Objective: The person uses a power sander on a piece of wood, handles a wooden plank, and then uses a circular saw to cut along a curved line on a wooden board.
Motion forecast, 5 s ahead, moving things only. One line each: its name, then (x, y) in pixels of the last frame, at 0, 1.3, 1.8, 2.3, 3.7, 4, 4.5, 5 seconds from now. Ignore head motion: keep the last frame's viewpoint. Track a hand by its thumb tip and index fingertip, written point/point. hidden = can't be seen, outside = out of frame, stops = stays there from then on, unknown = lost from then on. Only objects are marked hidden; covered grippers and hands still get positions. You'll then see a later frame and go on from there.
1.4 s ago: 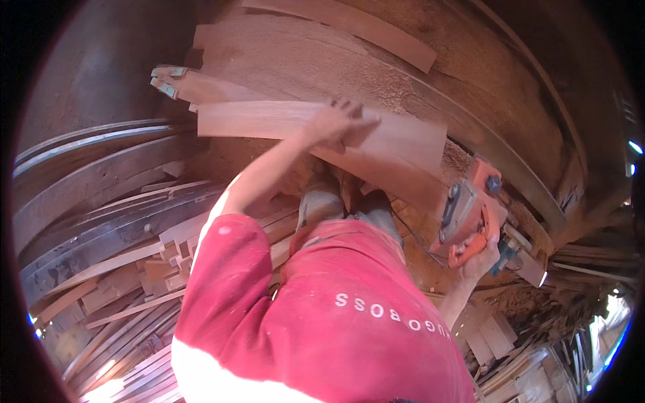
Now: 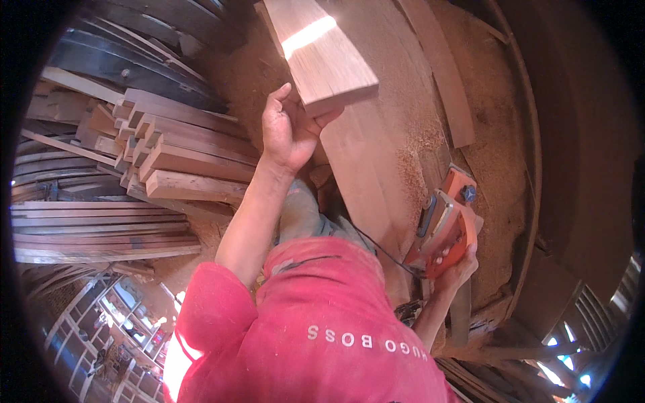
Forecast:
orange electric hand planer: (446, 224) (457, 220) (411, 208) (344, 167) (344, 166) (323, 108) (298, 42) (335, 147)
pale wooden plank: (314, 40) outside (320, 85) (324, 88) stops
black power cord: (378, 247) (382, 255) (370, 250) hidden hidden hidden (312, 92) hidden
left hand: (283, 86)/(314, 74) (241, 36)/outside (315, 138)/(315, 136) (262, 192)/(262, 198) (279, 175)/(284, 181) (278, 164)/(282, 170) (285, 150)/(291, 156) (292, 168)/(292, 168)
right hand: (477, 244)/(458, 237) (489, 237)/(476, 223) (432, 226)/(420, 229) (353, 189)/(351, 199) (352, 189)/(350, 198) (331, 121)/(331, 140) (295, 31)/(302, 49) (341, 165)/(339, 179)

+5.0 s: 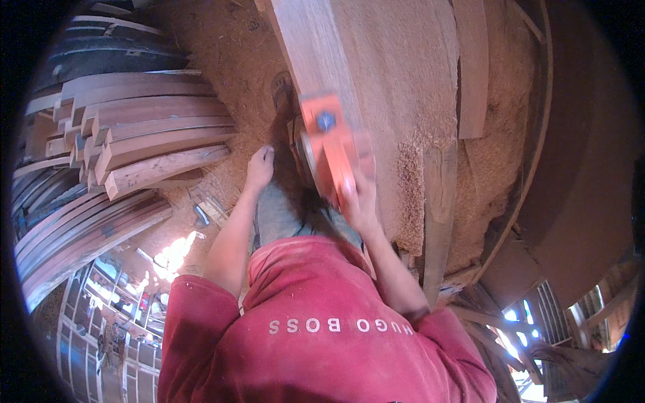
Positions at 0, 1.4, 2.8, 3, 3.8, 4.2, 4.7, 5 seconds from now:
orange electric hand planer: (334, 149) outside outside (341, 107) (329, 43) outside hidden hidden
black power cord: hidden (300, 104) hidden (261, 170) (254, 156) (237, 106) (242, 34) outside
left hand: (270, 148)/(270, 145) (305, 122)/(287, 127) (189, 116)/(216, 126) (203, 132)/(222, 150) (190, 122)/(209, 144) (175, 86)/(193, 107) (177, 56)/(198, 75) (183, 34)/(206, 48)
right hand: (342, 181)/(335, 186) outside/(284, 6) outside (356, 128)/(347, 136) (331, 63)/(328, 73) outside unknown

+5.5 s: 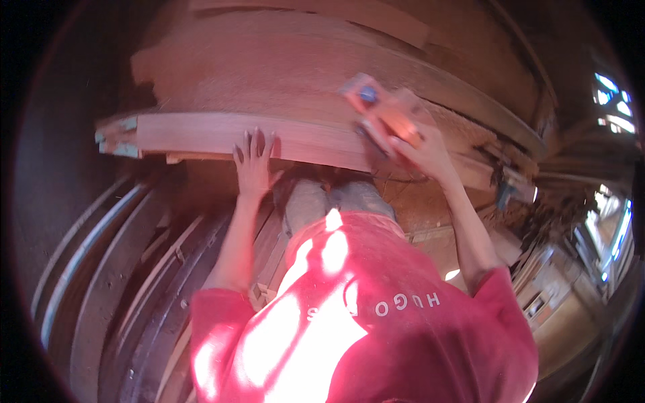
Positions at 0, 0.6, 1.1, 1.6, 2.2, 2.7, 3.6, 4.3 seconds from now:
orange electric hand planer: (390, 119) (411, 254) (377, 251) (391, 245) (425, 244) (457, 198) (399, 174) (332, 161)
pale wooden plank: (254, 136) (395, 195) (465, 230) (471, 231) (401, 181) (318, 152) (278, 148) (256, 146)
black power cord: (302, 214) (384, 273) hidden hidden (397, 260) (438, 215) hidden hidden
left hand: (277, 167)/(273, 133) (318, 200)/(348, 160) (375, 240)/(404, 189) (384, 246)/(415, 190) (333, 182)/(367, 152) (272, 159)/(292, 128) (227, 170)/(221, 143) (231, 169)/(228, 143)
right hand: (393, 144)/(398, 133) (417, 255)/(414, 257) (386, 252)/(389, 252) (400, 245)/(399, 246) (426, 247)/(423, 252) (463, 215)/(457, 210) (416, 188)/(412, 184) (343, 175)/(349, 170)

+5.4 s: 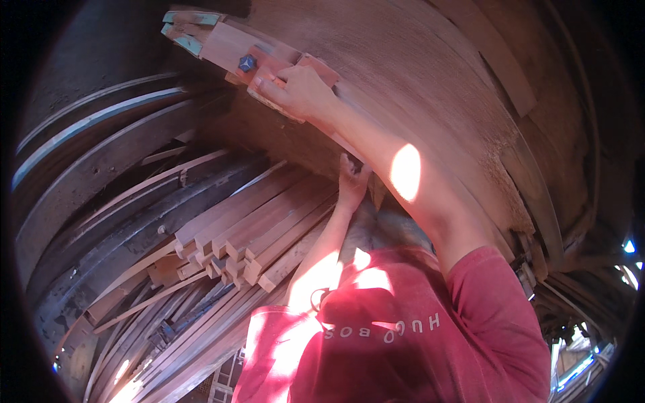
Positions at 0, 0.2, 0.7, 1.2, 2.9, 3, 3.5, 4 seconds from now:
orange electric hand planer: (282, 81) (256, 66) (205, 39) (365, 71) (313, 294) (317, 297) (316, 308) (329, 291)
pale wooden plank: (324, 121) (324, 121) (324, 121) (324, 121) outside outside (505, 20) (505, 20)
reddish-brown wooden plank: (496, 52) (496, 52) (496, 52) (496, 52) (496, 52) (496, 52) (414, 15) (418, 15)
left hand: (371, 160)/(359, 151) (374, 166)/(363, 154) (379, 172)/(366, 156) (334, 161)/(316, 131) outside outside (446, 12)/outside (457, 26)/(470, 22)
right hand: (258, 85)/(278, 89) (230, 69)/(254, 76) (176, 43)/(190, 43) (374, 76)/(376, 83) (327, 299)/(310, 289) (325, 301)/(308, 290) (324, 307)/(305, 296) (339, 302)/(321, 290)

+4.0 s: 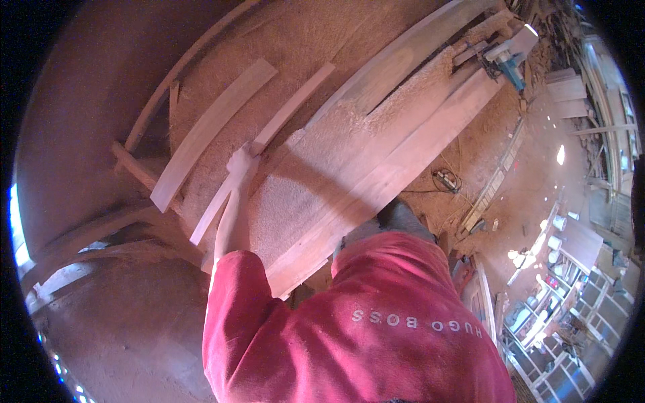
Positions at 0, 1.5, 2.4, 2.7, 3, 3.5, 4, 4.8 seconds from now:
orange electric hand planer: (464, 274) (502, 192) (404, 189) (402, 186) (363, 226) (309, 272) (403, 187) (298, 274)
reddish-brown wooden plank: (254, 149) (331, 244) (343, 233) stops
black power cord: hidden hidden hidden hidden hidden (360, 236) (359, 227) (357, 217)
left hand: (257, 157)/(251, 143) (343, 243)/(328, 218) (415, 243)/(401, 251) (426, 233)/(417, 238) (410, 224)/(402, 225) (403, 197)/(394, 198) (432, 174)/(424, 171) (400, 213)/(397, 216)
right hand: (473, 271)/(462, 278) (513, 183)/(511, 185) (423, 188)/(420, 180) (420, 184)/(415, 176) (374, 228)/(375, 216) (293, 282)/(305, 270) (421, 183)/(418, 176) (286, 285)/(295, 272)

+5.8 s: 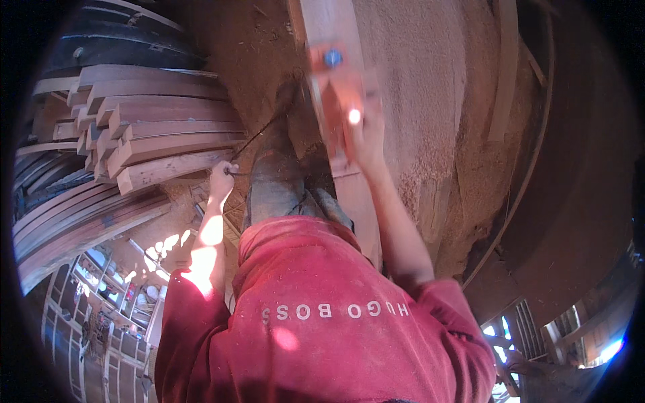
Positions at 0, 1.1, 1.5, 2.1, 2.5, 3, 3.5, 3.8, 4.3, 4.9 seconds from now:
orange electric hand planer: (343, 103) (321, 31) outside outside (361, 178) (356, 119) outside outside outside (353, 199)
black power cord: (247, 166) (292, 125) (282, 71) (284, 56) (286, 195) (280, 179) (266, 114) (273, 76) (259, 56) (291, 219)
left hand: (235, 168)/(230, 170) (248, 163)/(243, 162) (256, 136)/(249, 136) (243, 128)/(238, 129) (262, 171)/(251, 167) (237, 163)/(233, 163) (221, 129)/(219, 131) (226, 109)/(223, 112) (224, 120)/(222, 121) (255, 191)/(248, 188)
right hand: (344, 109)/(337, 111) (326, 20)/(325, 40) outside outside (367, 205)/(363, 199) (360, 143)/(357, 146) outside/(335, 14) outside outside (359, 225)/(353, 218)

